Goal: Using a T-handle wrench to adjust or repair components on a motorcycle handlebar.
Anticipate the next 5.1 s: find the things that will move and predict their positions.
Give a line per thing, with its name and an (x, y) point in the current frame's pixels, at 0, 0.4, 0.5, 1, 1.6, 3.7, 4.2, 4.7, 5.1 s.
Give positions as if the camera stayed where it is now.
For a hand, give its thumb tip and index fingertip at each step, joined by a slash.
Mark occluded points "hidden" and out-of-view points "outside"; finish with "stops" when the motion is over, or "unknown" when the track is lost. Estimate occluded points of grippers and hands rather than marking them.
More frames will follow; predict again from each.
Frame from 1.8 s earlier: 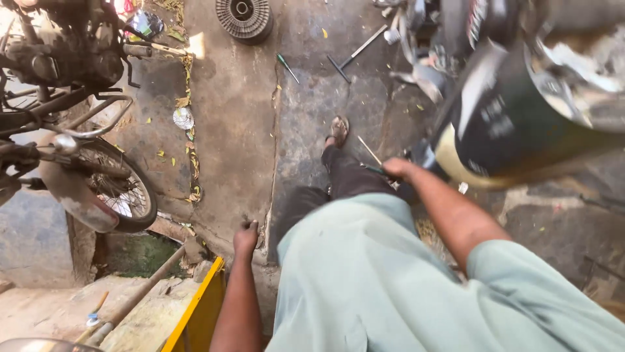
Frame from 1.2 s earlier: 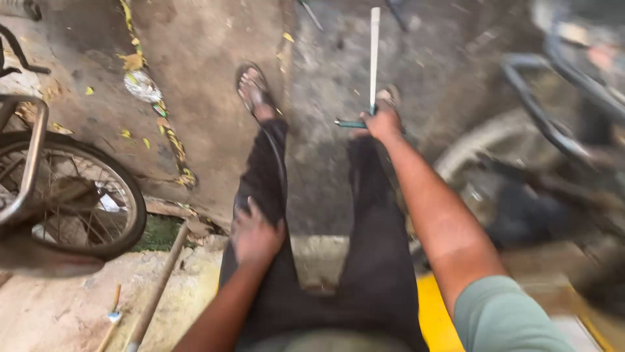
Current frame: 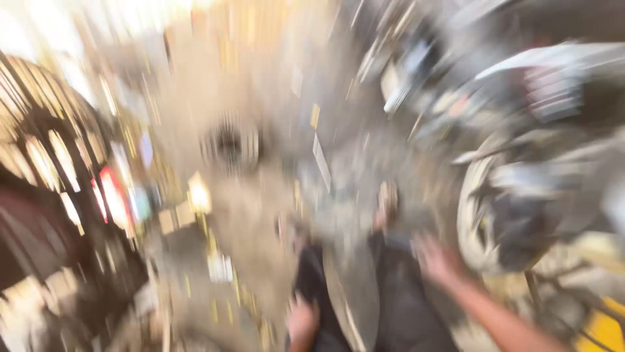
dark blue T-handle wrench: (405, 244) (585, 350) outside hidden hidden hidden hidden hidden hidden
left hand: (317, 299)/(294, 288) (266, 245)/(258, 233) (262, 240)/(256, 229) (360, 251)/(354, 232) outside outside unknown
right hand: (421, 253)/(419, 236) (561, 284)/(561, 265) (621, 309)/(620, 287) unknown

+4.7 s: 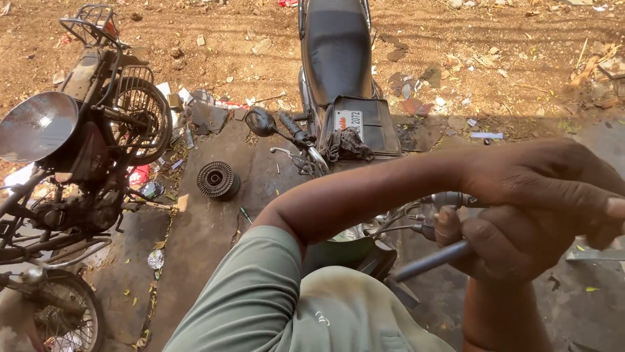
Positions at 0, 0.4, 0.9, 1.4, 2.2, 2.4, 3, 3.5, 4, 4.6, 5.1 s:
dark blue T-handle wrench: (459, 244) (482, 273) (461, 251) (517, 187) (477, 210) (481, 237) (460, 223) (486, 207) (459, 206) (504, 219) (476, 234)
left hand: (615, 208)/(608, 230) (532, 176)/(548, 205) (527, 132)/(510, 154) (467, 216)/(438, 222) (460, 233)/(453, 202) (454, 226)/(461, 211) (454, 230)/(459, 212) (461, 228)/(456, 212) (462, 229)/(455, 215) (451, 224)/(446, 212) (425, 225)/(426, 226)
right hand: (446, 211)/(471, 232) (439, 257)/(474, 254) (447, 266)/(450, 218) (589, 157)/(527, 183) (506, 187)/(518, 160) (398, 236)/(413, 219) (534, 237)/(495, 255) (510, 168)/(514, 152) (447, 191)/(455, 190) (525, 252)/(511, 218) (549, 256)/(495, 248)

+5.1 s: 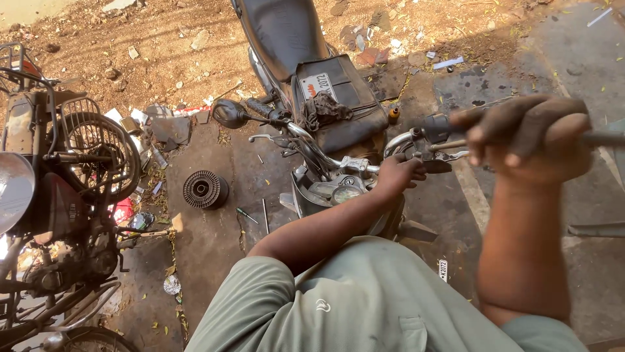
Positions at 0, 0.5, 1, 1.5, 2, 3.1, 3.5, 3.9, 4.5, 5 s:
dark blue T-handle wrench: (478, 143) (496, 133) (479, 126) (517, 151) (523, 144) (564, 141) (496, 140) (513, 142) (516, 145) (479, 130)
left hand: (416, 163)/(418, 163) (416, 163)/(426, 177) (418, 160)/(439, 163) (408, 161)/(421, 161) (409, 156)/(423, 158) (405, 159)/(414, 159) (404, 152)/(423, 157) (408, 150)/(430, 155) (418, 153)/(438, 162) (423, 152)/(446, 161)
right hand: (555, 135)/(500, 149) (536, 101)/(550, 62) (500, 97)/(502, 87) (415, 189)/(461, 157) (564, 126)/(518, 150) (582, 133)/(515, 133) (495, 110)/(487, 87) (448, 152)/(469, 112) (552, 109)/(545, 75) (533, 97)/(507, 65)

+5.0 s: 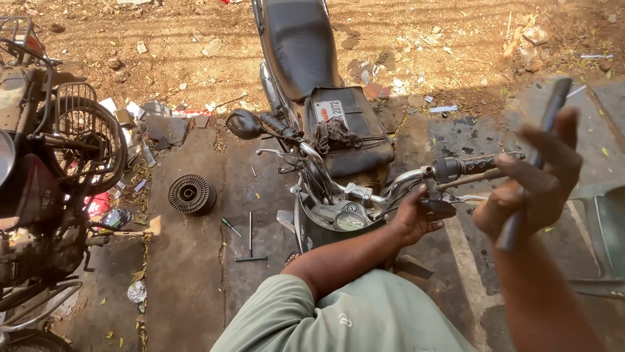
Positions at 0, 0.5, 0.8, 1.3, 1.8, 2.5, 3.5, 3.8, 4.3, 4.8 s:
dark blue T-handle wrench: (498, 173) (530, 164) (518, 169) (529, 167) (515, 165) (491, 135) (541, 144) (485, 142) (503, 138) (509, 143)
left hand: (423, 184)/(443, 196) (422, 185)/(444, 199) (420, 185)/(442, 199) (422, 183)/(440, 192) (425, 182)/(437, 211) (436, 186)/(432, 178) (426, 191)/(425, 178) (440, 191)/(439, 182) (441, 189)/(439, 177) (435, 190)/(433, 181)
right hand: (554, 151)/(529, 119) (624, 149)/(603, 116) (573, 192)/(583, 151) (593, 153)/(572, 139) (572, 132)/(526, 127) (502, 129)/(508, 102) (509, 154)/(594, 113) (516, 108)/(470, 120) (528, 107)/(475, 130) (478, 153)/(572, 113)

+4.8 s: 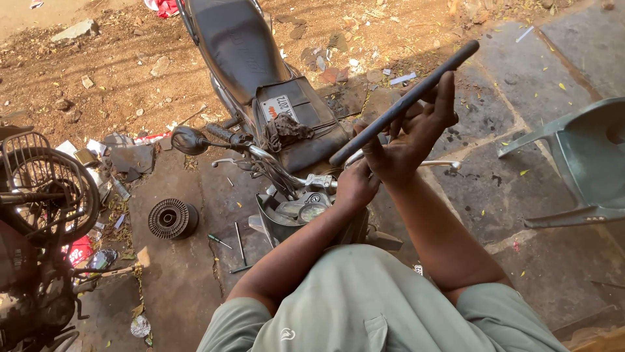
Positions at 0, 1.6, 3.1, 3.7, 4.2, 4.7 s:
dark blue T-handle wrench: (395, 117) (412, 112) (503, 233) (490, 222) (484, 217) (400, 200)
left hand: (380, 170)/(377, 161) (388, 157)/(385, 145) (406, 175)/(389, 170) (403, 179)/(384, 166) (346, 158)/(347, 168) (349, 170)/(359, 175)
right hand: (369, 134)/(444, 76) (439, 71)/(421, 92) (546, 183)/(530, 191) (518, 183)/(490, 191) (498, 188)/(478, 197) (399, 178)/(391, 176)

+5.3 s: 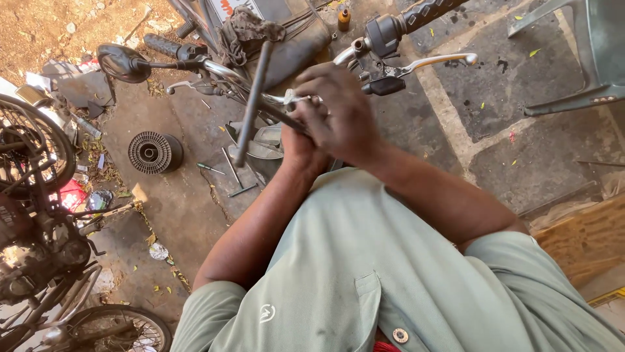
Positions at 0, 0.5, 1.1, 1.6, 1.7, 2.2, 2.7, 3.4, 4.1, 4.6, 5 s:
dark blue T-handle wrench: (283, 115) (234, 138) (237, 142) (281, 119) (295, 112) (329, 69) (331, 32) (343, 36) stops
small silver bolt: (280, 92) (226, 96) (232, 104) (304, 80) (340, 81) (394, 90) (438, 97) (393, 76) hidden hidden hidden
left hand: (300, 101)/(316, 99) (222, 101)/(235, 105) (227, 106)/(241, 112) (290, 79)/(305, 91) (323, 79)/(333, 97) (328, 15)/(365, 69) (398, 31)/(368, 14) (400, 38)/(376, 24) (400, 39)/(374, 26) stops
right hand: (309, 96)/(304, 88) (404, 94)/(421, 74) (410, 79)/(402, 73) (365, 87)/(369, 62) (343, 112)/(349, 69) (416, 89)/(430, 88) (434, 101)/(434, 90) (393, 81)/(402, 74) (373, 69)/(376, 71) (370, 71)/(382, 71) (366, 68)/(383, 65)

